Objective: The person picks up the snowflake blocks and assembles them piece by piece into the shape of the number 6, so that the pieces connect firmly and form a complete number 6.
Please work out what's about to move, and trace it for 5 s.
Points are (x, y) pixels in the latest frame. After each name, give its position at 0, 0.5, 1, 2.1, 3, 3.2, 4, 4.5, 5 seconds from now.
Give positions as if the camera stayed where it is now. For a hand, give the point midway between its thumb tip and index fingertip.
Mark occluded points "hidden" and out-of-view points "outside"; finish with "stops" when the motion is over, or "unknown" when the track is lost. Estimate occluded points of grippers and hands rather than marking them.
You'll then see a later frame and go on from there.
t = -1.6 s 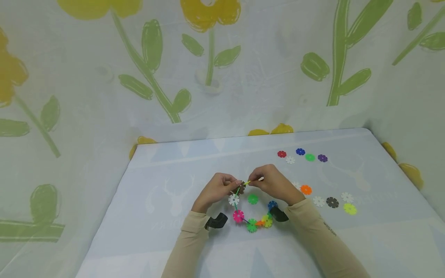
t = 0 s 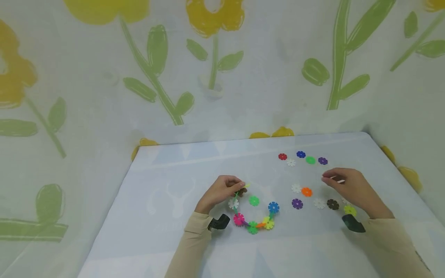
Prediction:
yellow snowflake block: (245, 186) (247, 185) (246, 185) (245, 185) hidden hidden hidden hidden (237, 193)
yellow snowflake block: (350, 210) (350, 210) (348, 209) (282, 174) (253, 183) (252, 184) (251, 184) (249, 188) (244, 188)
right hand: (321, 181) (349, 206) (350, 210) (283, 172) (252, 180) (251, 181) (249, 182) (246, 185) (262, 174)

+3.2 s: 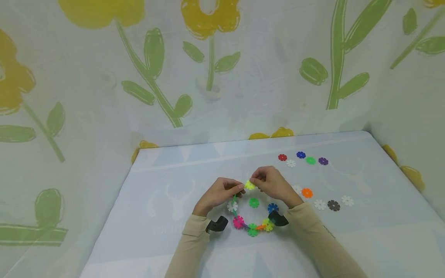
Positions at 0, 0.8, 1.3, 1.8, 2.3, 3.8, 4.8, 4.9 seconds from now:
multicolored snowflake block assembly: (238, 222) (242, 224) (242, 227) (241, 229) (241, 229) (246, 231) stops
yellow snowflake block: (250, 185) (249, 186) (247, 190) (242, 190) stops
white snowflake block: (298, 189) (298, 189) (298, 189) (297, 189) (295, 188) (279, 176) (249, 187) (249, 187)
right hand: (250, 182) (248, 184) (245, 186) (261, 175) (290, 182) (277, 180) (250, 190) (250, 190)

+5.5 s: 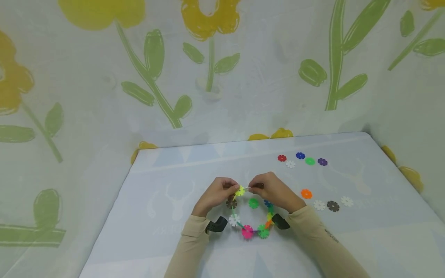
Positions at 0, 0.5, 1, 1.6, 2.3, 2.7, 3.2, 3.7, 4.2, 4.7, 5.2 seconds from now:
multicolored snowflake block assembly: (248, 232) (247, 233) (252, 231) (257, 230) stops
orange snowflake block: (307, 194) (307, 194) (307, 194) (306, 194) (306, 193) (305, 195) (280, 179) (261, 183) (257, 185) stops
left hand: (238, 189) (239, 190) (241, 189) (248, 190) stops
right hand: (247, 192) (247, 193) (249, 191) (259, 183) (304, 195) (305, 195) (278, 176) (260, 182) (255, 183) (255, 184) (253, 186)

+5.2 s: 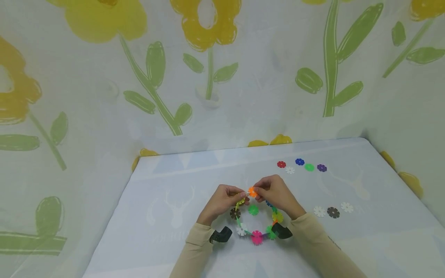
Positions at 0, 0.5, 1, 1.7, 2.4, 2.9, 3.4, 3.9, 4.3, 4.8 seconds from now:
yellow snowflake block: (237, 207) (236, 206) (233, 212) (231, 213) (231, 214) (231, 214) (231, 213) (232, 214) stops
yellow snowflake block: (241, 202) (240, 201) (236, 204) (233, 205) stops
orange snowflake block: (253, 192) (252, 191) (248, 195) (244, 195) stops
purple snowflake block: (296, 211) (296, 211) (296, 211) (296, 210) (276, 190) (262, 186) (253, 195) (252, 195) stops
right hand: (252, 191) (251, 190) (264, 180) (293, 210) (275, 192) (261, 190) (254, 199) (253, 198) (252, 198) (250, 200)

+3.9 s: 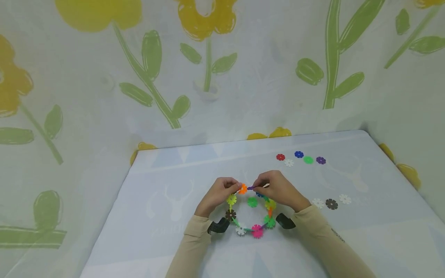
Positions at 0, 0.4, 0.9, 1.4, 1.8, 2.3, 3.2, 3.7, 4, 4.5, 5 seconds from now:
yellow snowflake block: (231, 208) (231, 208) (232, 210) (232, 209) (232, 209) (233, 210) (232, 208) (232, 207) (232, 207) (232, 209) (231, 221)
yellow snowflake block: (232, 199) (232, 199) (233, 201) (232, 201) (232, 201) (233, 201) (234, 200) (233, 200) (233, 198) (231, 201) (229, 213)
orange snowflake block: (243, 189) (242, 188) (242, 191) (242, 189) (242, 189) (243, 189) (243, 189) (243, 188) (242, 187) (241, 190) (235, 199)
purple snowflake block: (251, 188) (249, 187) (249, 190) (250, 189) (250, 189) (250, 188) (250, 188) (249, 187) (249, 187) (247, 188) (242, 194)

